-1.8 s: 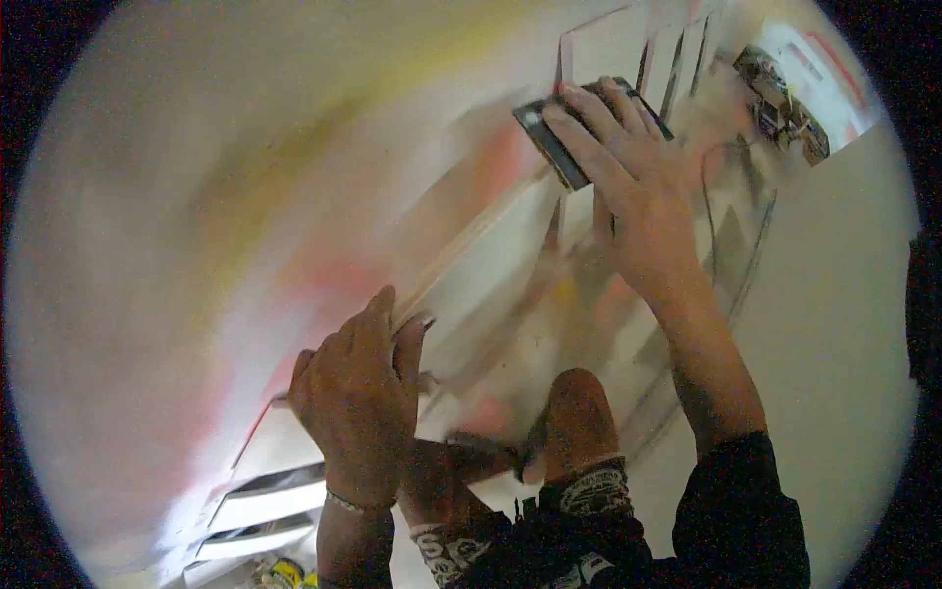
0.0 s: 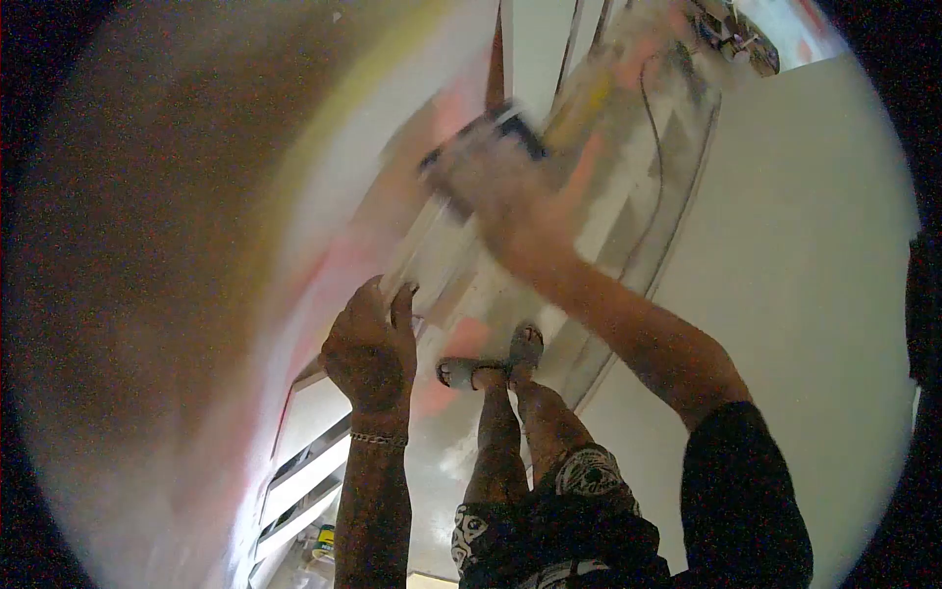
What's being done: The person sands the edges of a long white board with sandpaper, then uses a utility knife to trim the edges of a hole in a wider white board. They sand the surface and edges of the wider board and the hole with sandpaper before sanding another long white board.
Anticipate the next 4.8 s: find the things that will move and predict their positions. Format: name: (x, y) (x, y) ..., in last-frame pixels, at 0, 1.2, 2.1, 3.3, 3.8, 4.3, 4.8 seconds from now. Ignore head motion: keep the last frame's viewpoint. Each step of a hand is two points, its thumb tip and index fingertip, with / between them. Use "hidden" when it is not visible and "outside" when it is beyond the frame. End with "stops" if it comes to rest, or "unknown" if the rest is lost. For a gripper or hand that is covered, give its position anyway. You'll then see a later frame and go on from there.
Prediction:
black sandpaper sheet: (480, 159) (536, 108) (479, 127) (427, 225) (445, 178) (438, 189) (486, 141)
white board with round hole: (442, 258) (447, 237) (418, 250) (446, 202) (427, 251) (429, 266) (436, 247)
right hand: (475, 212)/(440, 177) (532, 144)/(503, 102) (470, 183)/(442, 146) (441, 255)/(392, 247) (468, 196)/(428, 169) (464, 232)/(430, 170) (495, 163)/(463, 125)

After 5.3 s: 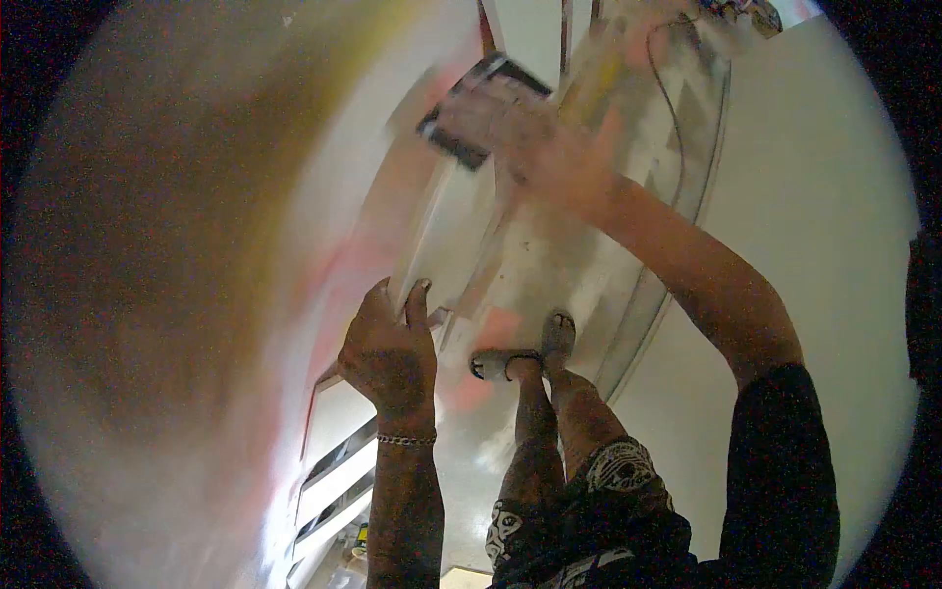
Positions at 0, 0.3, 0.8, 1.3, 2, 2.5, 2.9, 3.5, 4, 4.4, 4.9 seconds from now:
black sandpaper sheet: (483, 109) (487, 106) (491, 106) (451, 217) (555, 59) (587, 50) (629, 265) (560, 133) (497, 114) (507, 173) (485, 153)
white board with round hole: (453, 228) (458, 223) (463, 220) (471, 194) (469, 200) (464, 205) (479, 188) (507, 114) (507, 158) (478, 166) (474, 168)
left hand: (418, 288)/(385, 290) (419, 284)/(385, 285) (429, 284)/(394, 284) (425, 282)/(393, 281) (428, 275)/(395, 273) (418, 279)/(387, 261) (432, 269)/(427, 202) (474, 128)/(463, 106) (467, 208)/(443, 192) (442, 191)/(418, 180) (448, 190)/(424, 177)
right hand: (493, 192)/(479, 119) (490, 196)/(471, 151) (491, 210)/(456, 153) (470, 263)/(415, 245) (560, 107)/(565, 40) (575, 69)/(582, 41) (630, 282)/(627, 279) (565, 151)/(546, 127) (524, 138)/(484, 94) (523, 187)/(498, 166) (512, 171)/(486, 146)

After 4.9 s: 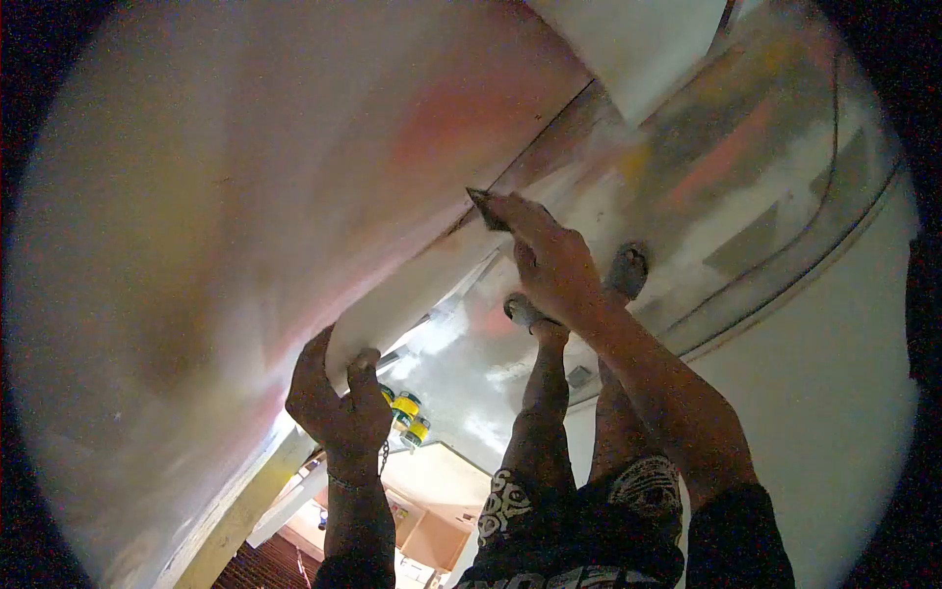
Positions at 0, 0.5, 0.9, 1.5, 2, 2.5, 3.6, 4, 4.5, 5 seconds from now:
black sandpaper sheet: (489, 211) (495, 231) (468, 231) (464, 254) (420, 287) (479, 278) (518, 308) (527, 296) (511, 316) (527, 315)
white board with round hole: (424, 287) (422, 304) (421, 301) (427, 332) (401, 338) (434, 323) (471, 361) (466, 369) (465, 374) (455, 364)
left hand: (358, 354)/(336, 331) (370, 365)/(359, 340) (370, 358)/(363, 328) (394, 372)/(381, 346) (387, 370)/(357, 350) (386, 392)/(330, 372) (381, 502)/(376, 452) (384, 495)/(382, 449) (387, 511)/(387, 460) (370, 515)/(367, 451)
right hand: (520, 246)/(492, 200) (514, 273)/(488, 221) (505, 292)/(462, 235) (512, 290)/(479, 225) (463, 327)/(419, 271) (516, 306)/(469, 272) (543, 321)/(519, 320) (540, 319)/(508, 318) (540, 329)/(508, 333) (549, 321)/(523, 330)

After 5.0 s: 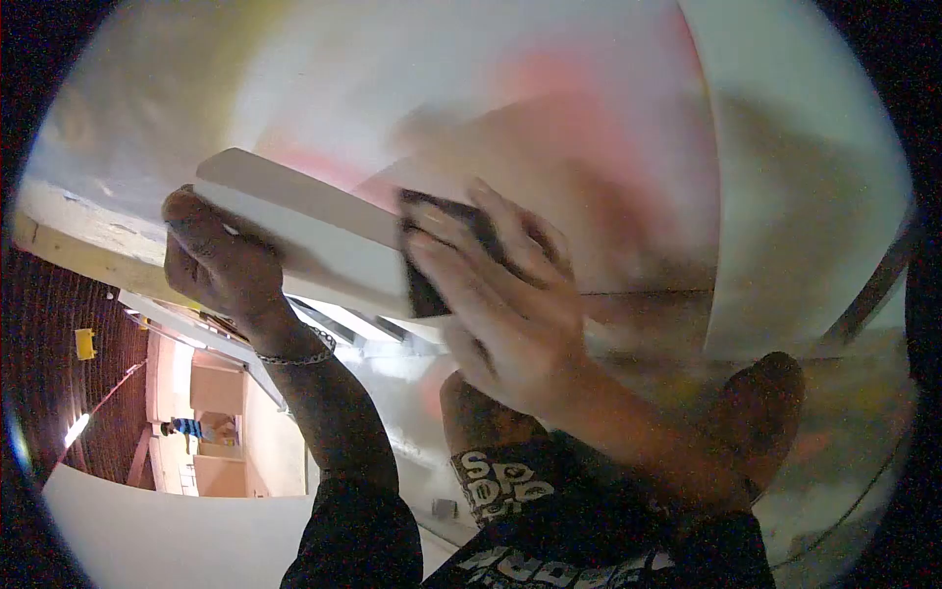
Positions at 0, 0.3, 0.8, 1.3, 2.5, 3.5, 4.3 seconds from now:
black sandpaper sheet: (446, 250) (605, 263) (598, 255) (454, 329) (482, 344) (430, 296) (490, 338)
white board with round hole: (350, 250) (382, 278) (376, 275) (350, 283) (348, 312) (341, 277) (365, 312)
left hand: (156, 207)/(221, 204) (146, 236)/(214, 216) (129, 230)/(191, 205) (122, 264)/(193, 227) (166, 269)/(172, 276) (185, 264)/(205, 238) (165, 309)/(189, 276)
right hand: (462, 304)/(424, 238) (600, 293)/(612, 240) (603, 300)/(606, 237) (461, 371)/(431, 314) (455, 395)/(434, 364) (422, 352)/(398, 316) (470, 386)/(445, 354)

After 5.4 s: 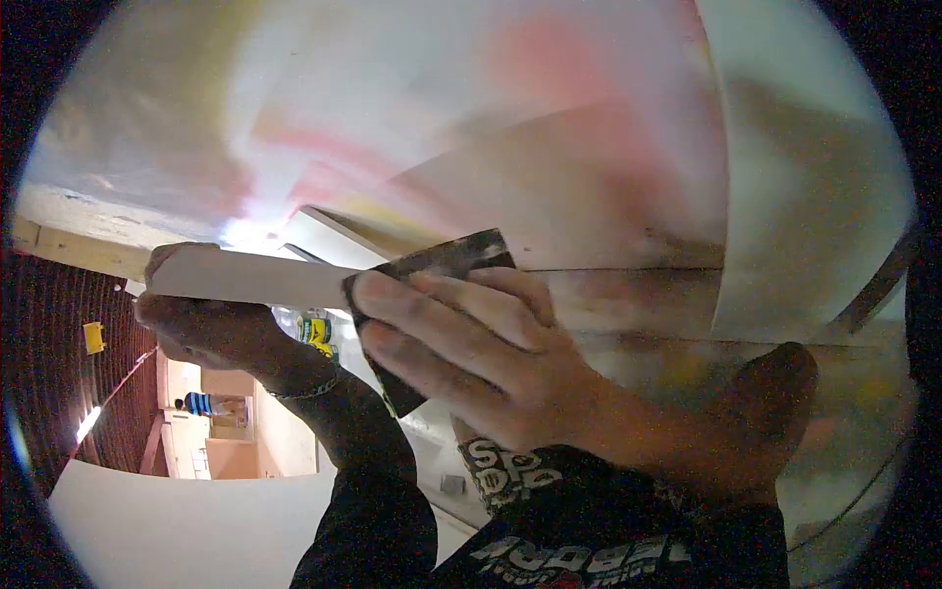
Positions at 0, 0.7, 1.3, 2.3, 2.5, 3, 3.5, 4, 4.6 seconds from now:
black sandpaper sheet: (427, 306) (490, 311) (460, 303) (489, 320) (471, 311) (426, 377) (353, 472) (423, 458) (426, 469)
white board with round hole: (324, 286) (354, 284) (348, 314) (346, 346) (349, 350) (343, 372) (357, 394) (363, 438) (356, 441)
left hand: (134, 314)/(191, 266) (139, 312)/(195, 265) (152, 292)/(177, 269) (178, 384)/(182, 306) (181, 387)/(181, 309) (203, 452)/(191, 344) (215, 542)/(205, 418) (228, 587)/(214, 451) outside/(223, 457)
right hand: (442, 388)/(396, 339) (474, 367)/(453, 333) (458, 375)/(421, 319) (493, 385)/(452, 361) (518, 336)/(457, 279) (471, 394)/(406, 347) (410, 513)/(315, 455) (481, 485)/(391, 439) (479, 488)/(411, 450)

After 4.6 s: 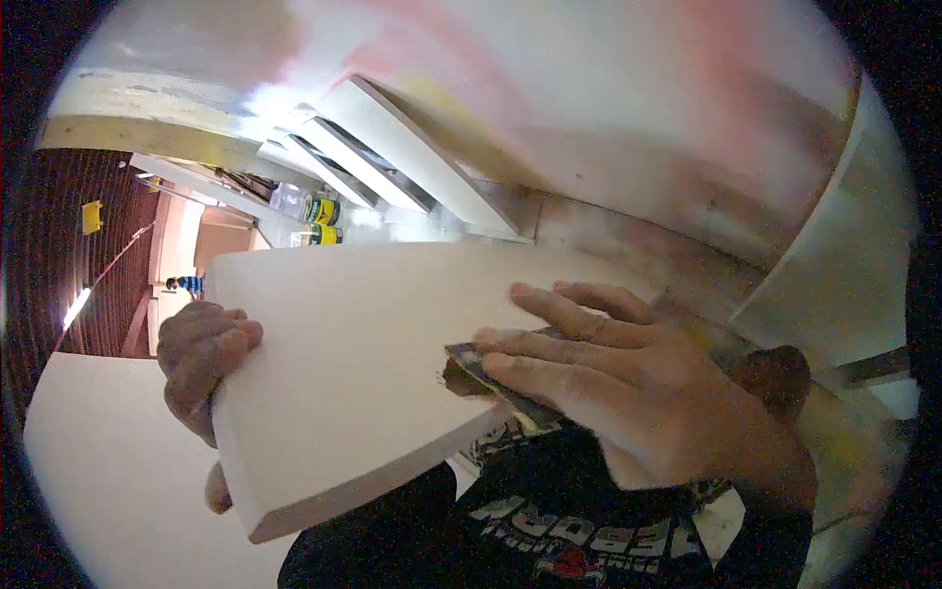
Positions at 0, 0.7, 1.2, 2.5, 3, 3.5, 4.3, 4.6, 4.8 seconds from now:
black sandpaper sheet: (508, 386) (454, 442) (641, 315) (503, 410) (468, 432) (456, 381) (508, 393) (520, 390) (497, 383)
white board with round hole: (412, 339) (421, 347) (413, 379) (396, 393) (390, 397) (281, 400) (387, 364) (391, 356) (396, 350)
left hand: (243, 523)/(236, 348) (251, 519)/(223, 371) (256, 558)/(229, 399) (276, 551)/(235, 399) (272, 548)/(232, 387) (268, 531)/(238, 346) (280, 541)/(241, 358) (229, 537)/(220, 349) (232, 532)/(217, 347)
right hand: (559, 416)/(499, 360) (515, 474)/(450, 420) (647, 357)/(629, 289) (541, 482)/(509, 431) (508, 500)/(468, 448) (532, 421)/(474, 377) (555, 458)/(519, 413) (558, 463)/(520, 406) (555, 459)/(509, 401)

